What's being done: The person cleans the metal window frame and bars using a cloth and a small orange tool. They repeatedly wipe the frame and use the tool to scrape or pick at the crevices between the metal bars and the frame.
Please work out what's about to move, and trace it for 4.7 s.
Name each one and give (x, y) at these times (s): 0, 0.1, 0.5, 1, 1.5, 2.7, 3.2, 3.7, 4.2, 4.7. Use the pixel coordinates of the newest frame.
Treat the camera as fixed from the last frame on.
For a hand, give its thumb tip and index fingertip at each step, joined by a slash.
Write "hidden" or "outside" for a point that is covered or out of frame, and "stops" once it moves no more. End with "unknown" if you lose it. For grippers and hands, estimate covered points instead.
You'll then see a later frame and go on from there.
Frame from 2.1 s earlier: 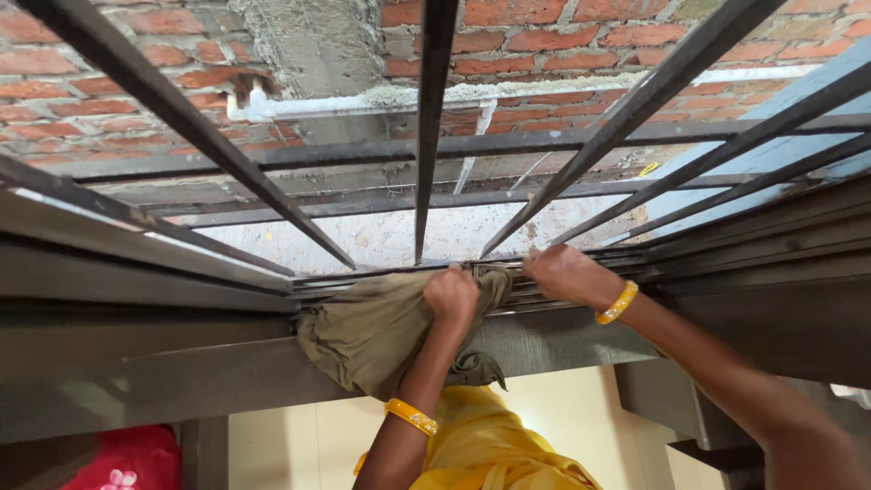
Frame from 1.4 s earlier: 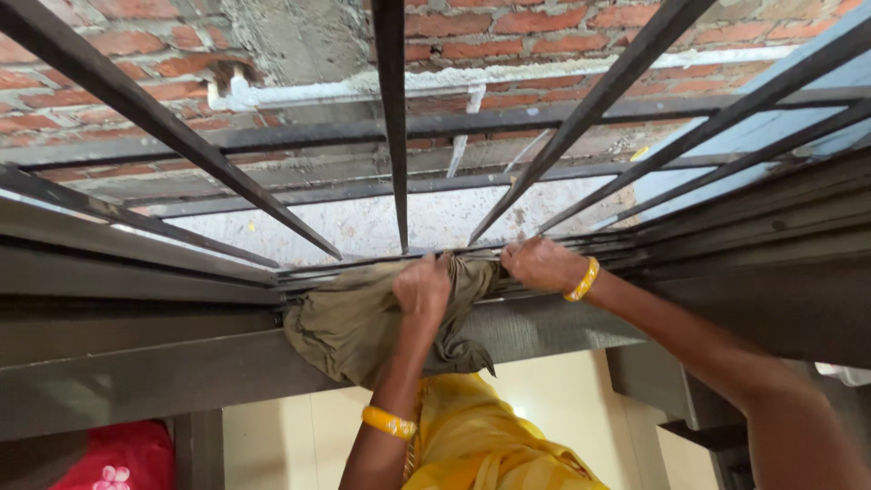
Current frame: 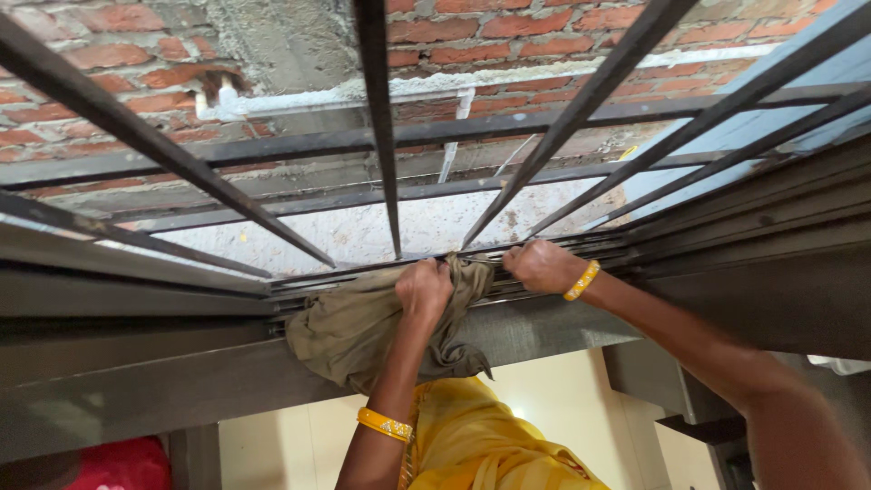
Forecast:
olive green cloth: (362, 321) (358, 323) (366, 325) (369, 322) (367, 314) (378, 314) (373, 322) (375, 313) (374, 315) (382, 317)
left hand: (447, 263)/(435, 272) (447, 261)/(435, 272) (439, 260)/(436, 271) (464, 265)/(458, 272) (461, 267)/(442, 275) (457, 257)/(454, 262) (457, 260)/(454, 269) (452, 253)/(448, 259) (459, 258)/(447, 265) (466, 257)/(462, 263)
right hand: (521, 271)/(517, 260) (515, 275)/(509, 264) (530, 261)/(528, 253) (535, 262)/(533, 256) (531, 266)/(532, 261) (525, 266)/(524, 254) (524, 260)/(524, 253) (517, 262)/(519, 253) (525, 251)/(522, 238) (532, 258)/(530, 250)

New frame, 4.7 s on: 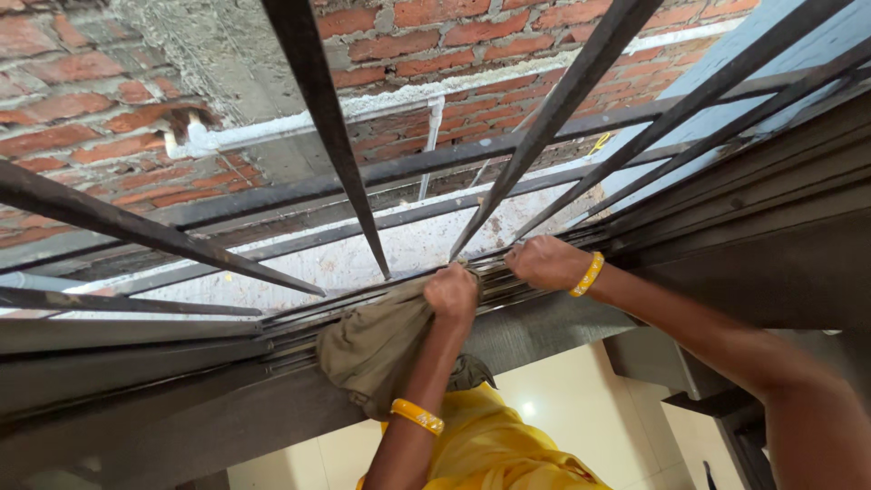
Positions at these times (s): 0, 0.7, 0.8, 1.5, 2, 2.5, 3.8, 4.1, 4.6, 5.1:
olive green cloth: (382, 340) (372, 344) (370, 345) (375, 340) (439, 329) (449, 301) (405, 322) stops
orange-handled knife: (501, 259) (470, 276) (486, 285) (501, 338) (508, 334) (531, 322) stops
left hand: (460, 270)/(457, 277) (428, 257)/(430, 275) (427, 253)/(427, 275) (417, 259)/(411, 271) (426, 240)/(424, 253) (433, 227)/(439, 235) (439, 219)/(427, 212) (443, 220)/(431, 222) (436, 227)/(437, 219) (429, 230)/(432, 214)
right hand: (525, 267)/(522, 259) (490, 286)/(492, 282) (497, 299)/(501, 294) (513, 343)/(515, 323) (519, 338)/(521, 314) (456, 209)/(449, 212) (460, 197)/(457, 201) (461, 194)/(458, 198) (451, 200)/(454, 209) (432, 194)/(423, 194)

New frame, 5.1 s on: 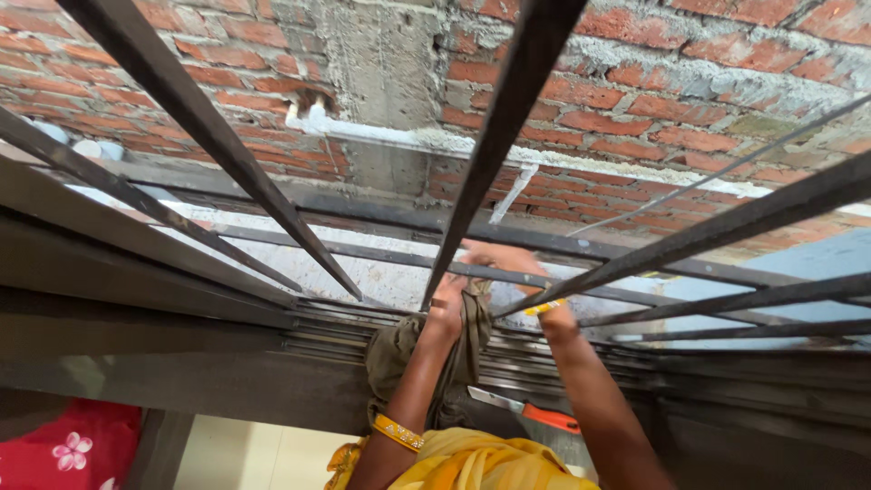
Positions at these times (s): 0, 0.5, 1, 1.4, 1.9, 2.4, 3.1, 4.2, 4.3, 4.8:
olive green cloth: (408, 354) (406, 352) (407, 350) (403, 355) (341, 381) (385, 372) (369, 381) (327, 404) (335, 404) (365, 404)
orange-handled knife: (525, 410) (525, 410) (525, 410) (525, 410) (498, 406) (523, 406) (451, 373) (456, 327) (469, 326) (572, 327)
left hand: (464, 279)/(473, 266) (460, 275)/(474, 268) (455, 278)/(463, 268) (457, 298)/(465, 281) (302, 351)/(314, 327) (369, 341)/(377, 328) (334, 353)/(350, 334) (307, 364)/(308, 337) (314, 363)/(314, 337) (289, 370)/(279, 324)
right hand: (482, 249)/(474, 246) (489, 223)/(493, 221) (489, 235)/(486, 226) (518, 271)/(513, 263) (510, 407)/(512, 404) (549, 437)/(548, 424) (430, 400)/(427, 382) (414, 367)/(410, 354) (425, 361)/(421, 348) (516, 345)/(515, 339)

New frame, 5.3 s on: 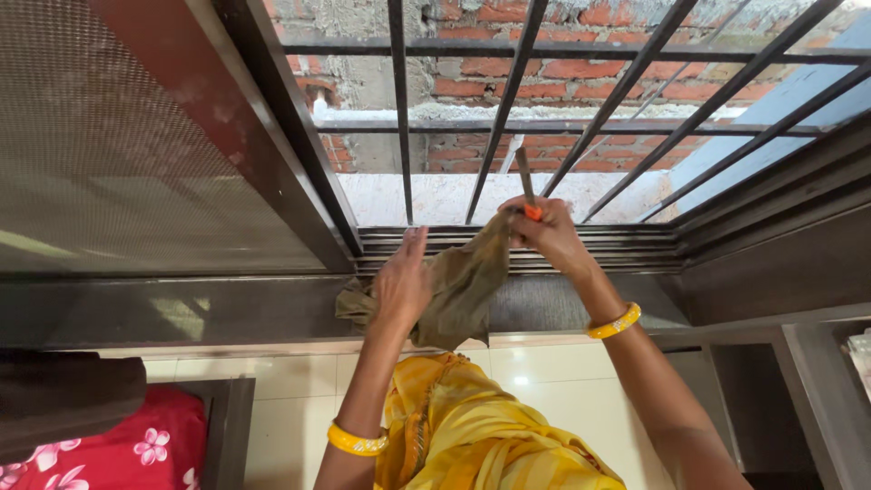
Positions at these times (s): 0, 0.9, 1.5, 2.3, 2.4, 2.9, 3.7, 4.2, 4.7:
olive green cloth: (456, 286) (456, 273) (461, 253) (481, 281) (483, 279) (497, 282) (440, 267) (445, 268) (435, 277)
orange-handled knife: (529, 197) (549, 189) (596, 220) (611, 232) (608, 240) (635, 261) (585, 270) (606, 286) (571, 226)
left hand: (425, 265)/(419, 225) (434, 254)/(438, 245) (446, 251)/(443, 246) (526, 258)/(520, 253) (521, 258)/(513, 254) (495, 260)/(497, 258) (484, 227)/(484, 222) (497, 232)/(499, 219) (484, 232)/(483, 229)
right hand: (512, 216)/(502, 210) (525, 206)/(507, 199) (572, 229)/(563, 220) (594, 237)/(582, 237) (591, 242)/(581, 240) (618, 263)/(607, 259) (581, 220)/(577, 223) (587, 247)/(582, 260) (559, 224)/(571, 230)

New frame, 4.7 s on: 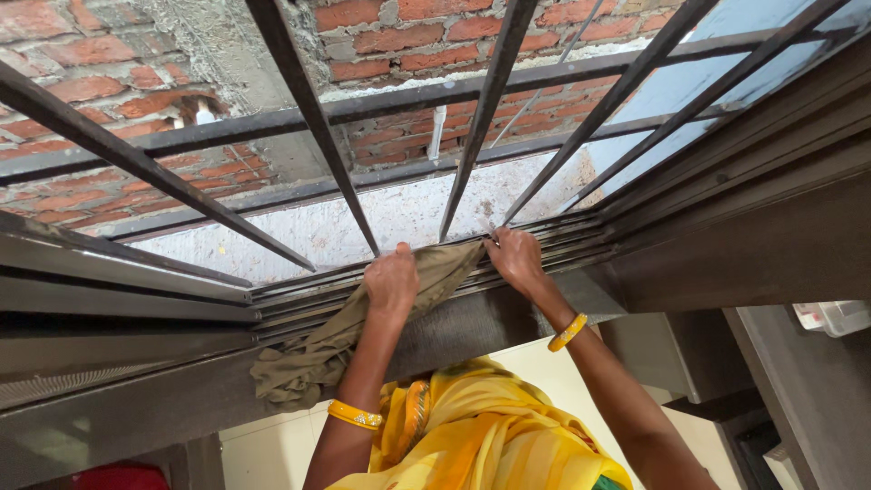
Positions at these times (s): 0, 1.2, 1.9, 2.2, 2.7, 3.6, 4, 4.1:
olive green cloth: (357, 324) (353, 322) (353, 321) (360, 318) (384, 303) (370, 308) (366, 312) (364, 313)
orange-handled knife: (495, 238) (507, 255) (487, 232) (502, 249) (498, 289) (516, 261) stops
left hand: (404, 261)/(402, 258) (418, 273)/(415, 277) (412, 261)/(408, 259) (432, 259)/(424, 237) (496, 309)/(504, 301) (452, 280)/(440, 245) (449, 274)/(438, 249) (448, 274)/(434, 247)
right hand: (483, 239)/(497, 242) (479, 239)/(488, 239) (481, 234)/(494, 238) (487, 243)/(498, 255) (512, 244)/(490, 244) (524, 270)/(527, 264) stops

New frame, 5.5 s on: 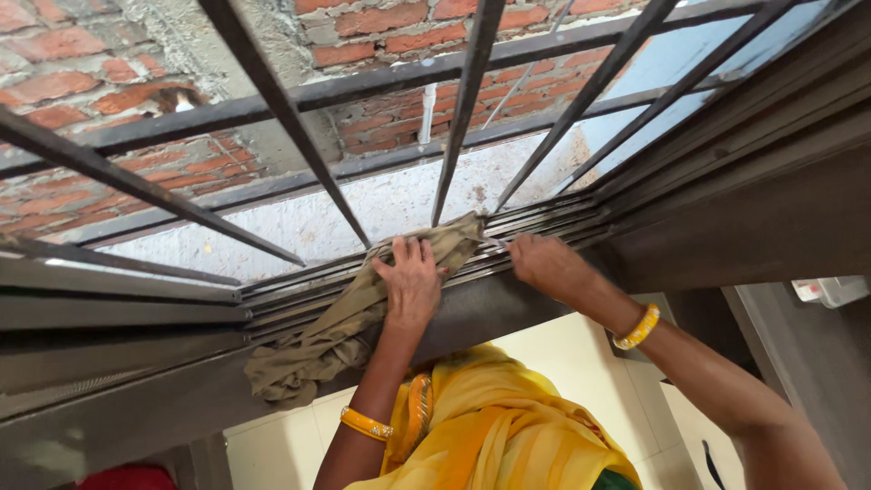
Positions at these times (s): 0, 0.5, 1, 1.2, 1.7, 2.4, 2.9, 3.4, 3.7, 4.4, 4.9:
orange-handled knife: (504, 246) (486, 239) (497, 246) (491, 242) (493, 235) (489, 228) (465, 245) (487, 239) (487, 232) (474, 236) (488, 232)
left hand: (446, 268)/(424, 240) (437, 271)/(418, 244) (418, 266)/(412, 248) (428, 267)/(412, 238) (432, 267)/(413, 243) (435, 254)/(416, 254) (415, 264)/(409, 244) (427, 264)/(415, 251) (433, 257)/(416, 252) (436, 257)/(419, 249) (440, 242)/(422, 247)
right hand: (520, 254)/(526, 251) (511, 252)/(510, 247) (520, 257)/(516, 249) (517, 253)/(518, 248) (516, 248)/(518, 244) (515, 242)/(514, 238) (491, 256)/(491, 250) (516, 256)/(515, 249) (513, 248)/(511, 237) (502, 248)/(501, 241) (514, 245)/(513, 240)

